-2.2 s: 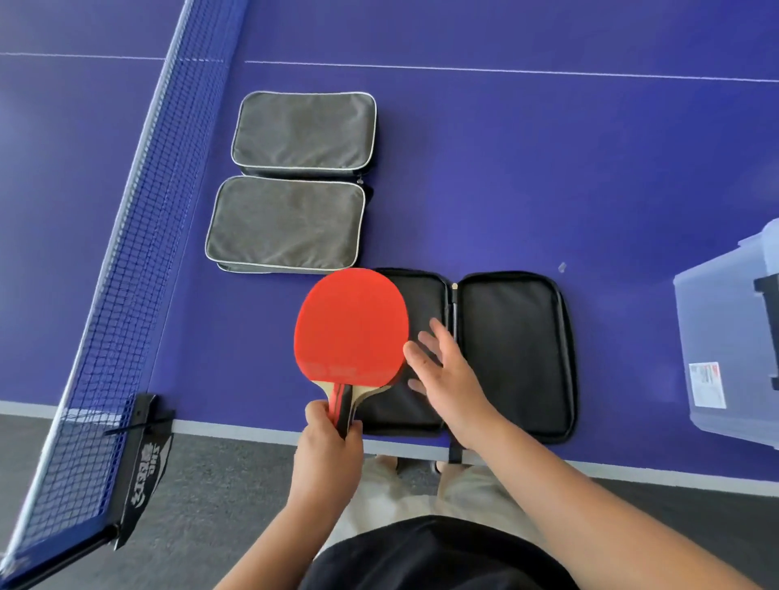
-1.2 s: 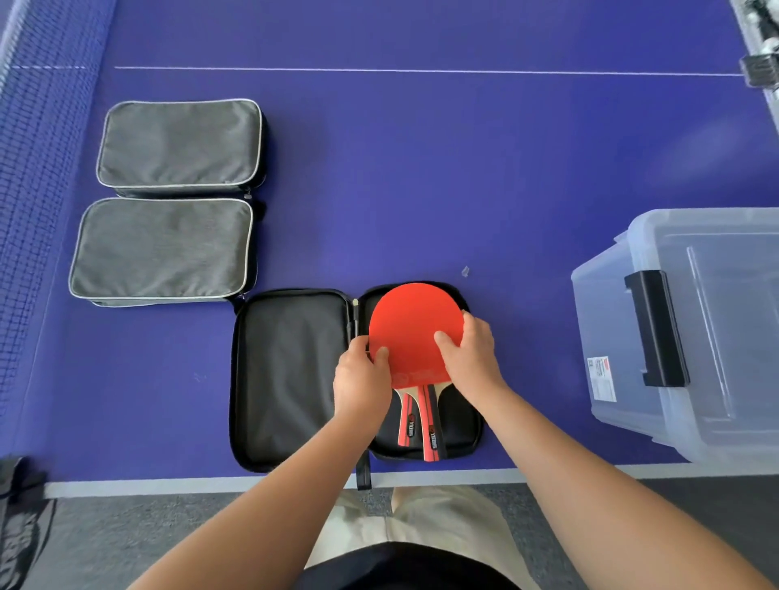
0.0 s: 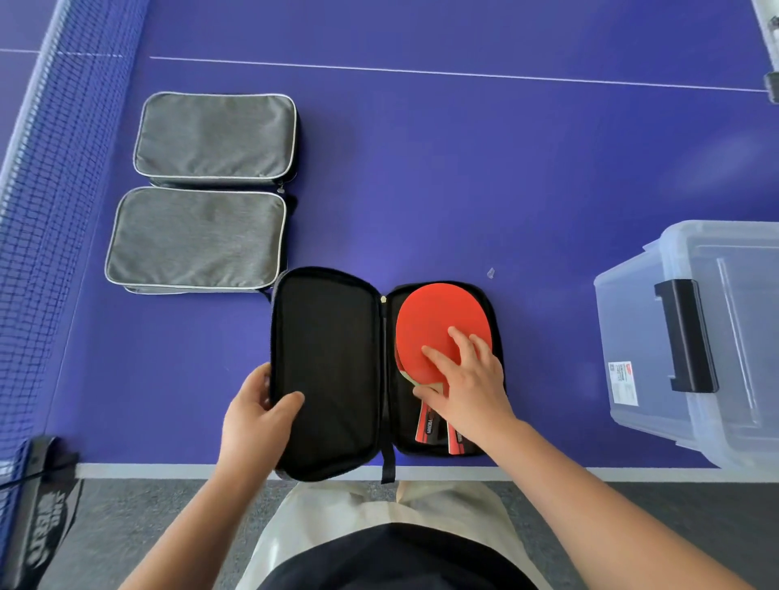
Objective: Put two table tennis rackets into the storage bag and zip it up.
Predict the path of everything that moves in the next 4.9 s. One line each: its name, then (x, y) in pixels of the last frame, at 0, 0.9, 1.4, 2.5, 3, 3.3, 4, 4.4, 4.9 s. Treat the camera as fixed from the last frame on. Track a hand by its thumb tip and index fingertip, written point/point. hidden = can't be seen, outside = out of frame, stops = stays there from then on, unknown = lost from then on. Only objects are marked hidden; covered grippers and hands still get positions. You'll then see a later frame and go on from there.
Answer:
gray zippered storage bag: (385, 372) (447, 370) (445, 366) (411, 402) (389, 378) (406, 371) (395, 365) (430, 368) (394, 372)
left hand: (301, 396)/(294, 367) (461, 400)/(447, 350) (456, 401)/(436, 352) (318, 385)/(319, 377) (343, 390)/(364, 384) (349, 379)/(367, 367) (384, 396)/(383, 352) (394, 392)/(397, 366) (367, 391)/(364, 372)
right hand: (417, 387)/(427, 347) (495, 362)/(495, 361) (474, 342)/(479, 336) (444, 419)/(434, 387) (397, 400)/(366, 372) (353, 389)/(362, 371) (481, 349)/(478, 350) (508, 339)/(501, 343) (489, 345)/(482, 349)

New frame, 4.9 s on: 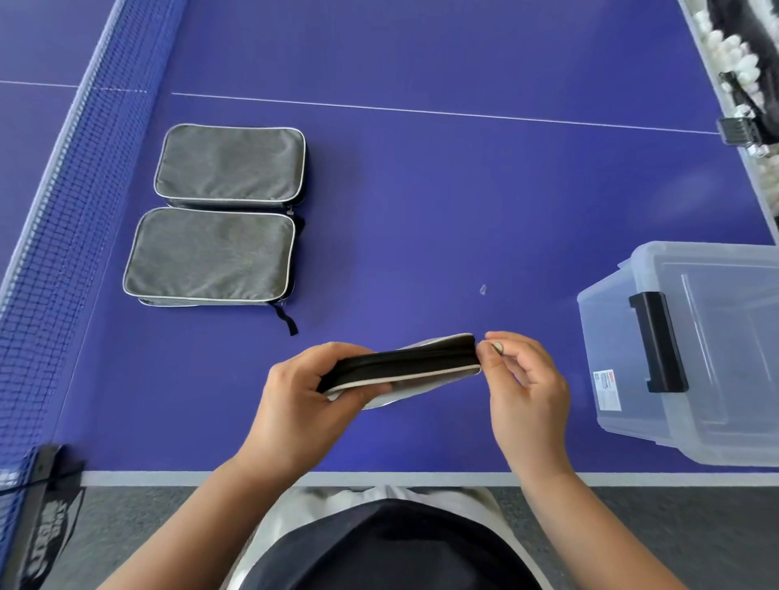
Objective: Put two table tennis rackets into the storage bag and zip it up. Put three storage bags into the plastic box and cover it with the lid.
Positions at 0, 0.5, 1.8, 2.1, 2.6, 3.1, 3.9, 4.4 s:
gray zippered storage bag: (402, 369) (388, 370) (344, 398) (325, 398) stops
left hand: (379, 384)/(377, 365) (380, 384)/(372, 353) (302, 391)/(248, 368) (384, 373)/(343, 339) (654, 342)/(622, 306) (696, 332)/(641, 305) (659, 335)/(638, 307) (656, 328)/(615, 300)
right hand: (485, 345)/(479, 348) (383, 390)/(387, 330) (395, 377)/(421, 358) (462, 378)/(474, 349) (712, 359)/(696, 326) (691, 343)/(674, 313) (691, 341)/(674, 311) (693, 342)/(691, 303)

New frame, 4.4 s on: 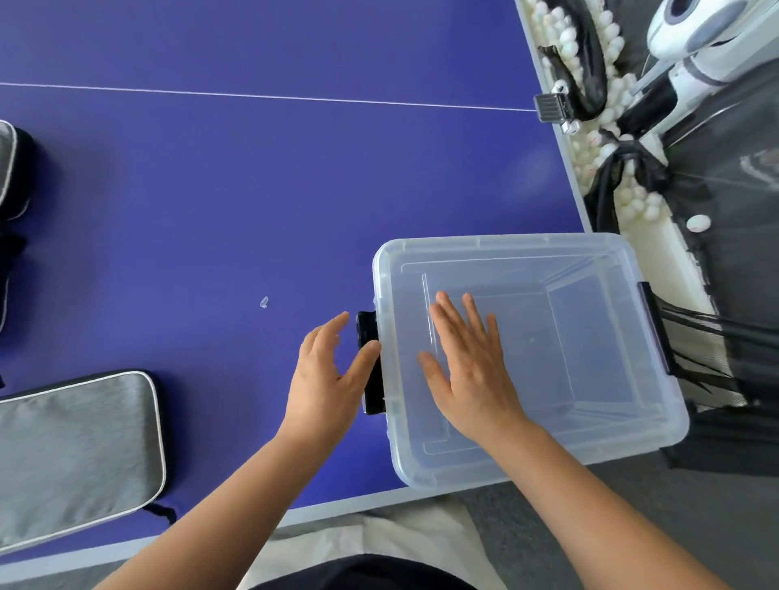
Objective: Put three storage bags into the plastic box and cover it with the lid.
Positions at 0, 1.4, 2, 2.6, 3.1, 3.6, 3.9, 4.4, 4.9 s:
clear plastic box lid: (523, 353) (523, 353) (523, 353) (520, 350) (518, 352) (505, 332) (436, 322) (229, 293) (181, 251)
left hand: (374, 344)/(348, 312) (638, 342)/(606, 299) (637, 338)/(602, 300) (497, 352)/(382, 339) (494, 355)/(379, 348) (464, 351)/(337, 339) (376, 345)/(253, 336) (116, 307)/(13, 286) (91, 271)/(40, 258)
right hand: (425, 352)/(433, 306) (651, 312)/(636, 305) (643, 331)/(656, 307) (631, 341)/(648, 311) (629, 340)/(648, 312) (627, 325)/(650, 290) (559, 311)/(590, 273) (352, 289)/(408, 255) (262, 245)/(313, 225)

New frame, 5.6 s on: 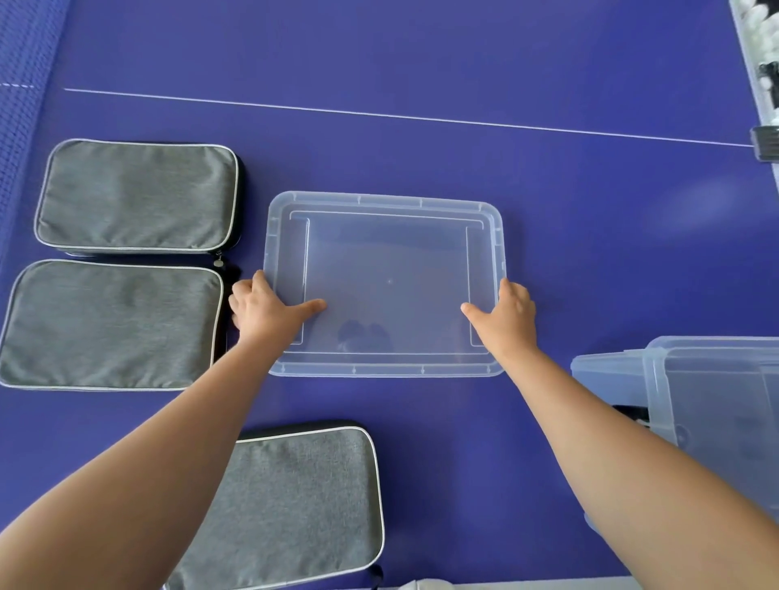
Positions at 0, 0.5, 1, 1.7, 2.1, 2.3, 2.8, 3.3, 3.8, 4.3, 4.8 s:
gray zippered storage bag: (278, 509) (278, 509) (284, 496) (339, 495) (526, 501) (653, 494) (754, 445) (645, 426) (645, 427) (667, 406) (667, 406)
left hand: (323, 301)/(266, 280) (245, 419)/(179, 394) (243, 503)/(165, 493) (293, 524)/(210, 497) (525, 564)/(434, 515) (705, 574)/(614, 507) outside (678, 477)/(645, 444) (718, 466)/(678, 429) outside/(590, 534) (164, 576)/(138, 528)
right hand: (466, 301)/(507, 279) (373, 440)/(404, 398) (328, 507)/(378, 457) (407, 531)/(447, 472) (687, 581)/(705, 508) outside outside (778, 459)/outside outside outside (349, 529)/(373, 455)

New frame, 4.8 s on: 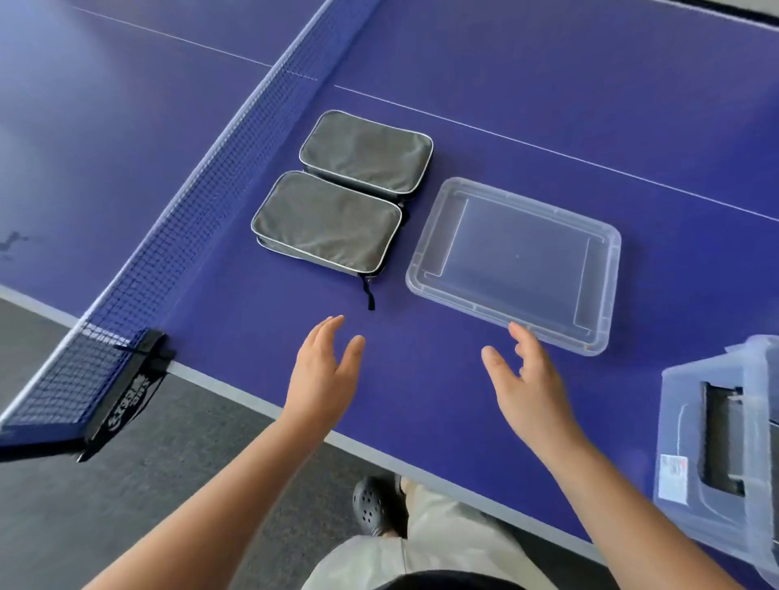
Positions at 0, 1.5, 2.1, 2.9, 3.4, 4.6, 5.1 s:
gray zippered storage bag: (327, 223) (348, 291) (483, 446) outside outside outside outside
left hand: (358, 335)/(341, 312) (298, 238)/(287, 240) (444, 399)/(426, 378) outside outside outside (516, 430)/(492, 395)
right hand: (489, 346)/(509, 318) (377, 292)/(384, 302) (560, 514)/(584, 512) outside outside outside (627, 424)/(621, 394)

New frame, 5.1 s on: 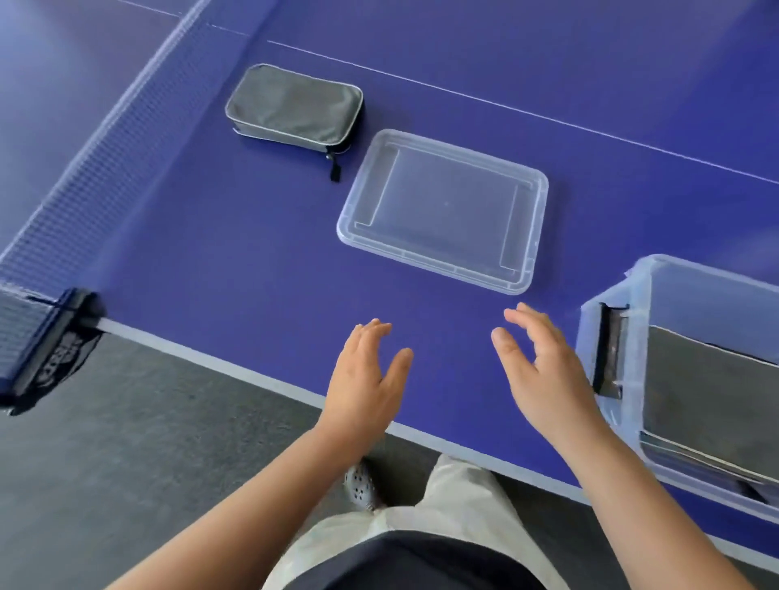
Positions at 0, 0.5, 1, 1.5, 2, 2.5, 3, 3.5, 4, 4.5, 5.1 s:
gray zippered storage bag: (295, 106) (295, 106) (295, 106) (301, 114) (277, 153) (281, 255) (360, 419) (606, 505) outside (755, 383) (735, 393)
left hand: (405, 347)/(389, 320) (255, 235)/(241, 224) (237, 128)/(221, 115) (251, 88)/(246, 101) (225, 123)/(216, 127) (225, 218)/(213, 208) (302, 371)/(286, 345) (553, 442)/(529, 401) (755, 410)/(713, 368) (731, 378)/(687, 352) (703, 391)/(668, 358)
right hand: (497, 330)/(501, 307) (336, 212)/(353, 195) (309, 139)/(334, 134) (311, 109)/(349, 123) (290, 149)/(326, 151) (296, 267)/(349, 274) (386, 483)/(441, 488) outside outside outside outside

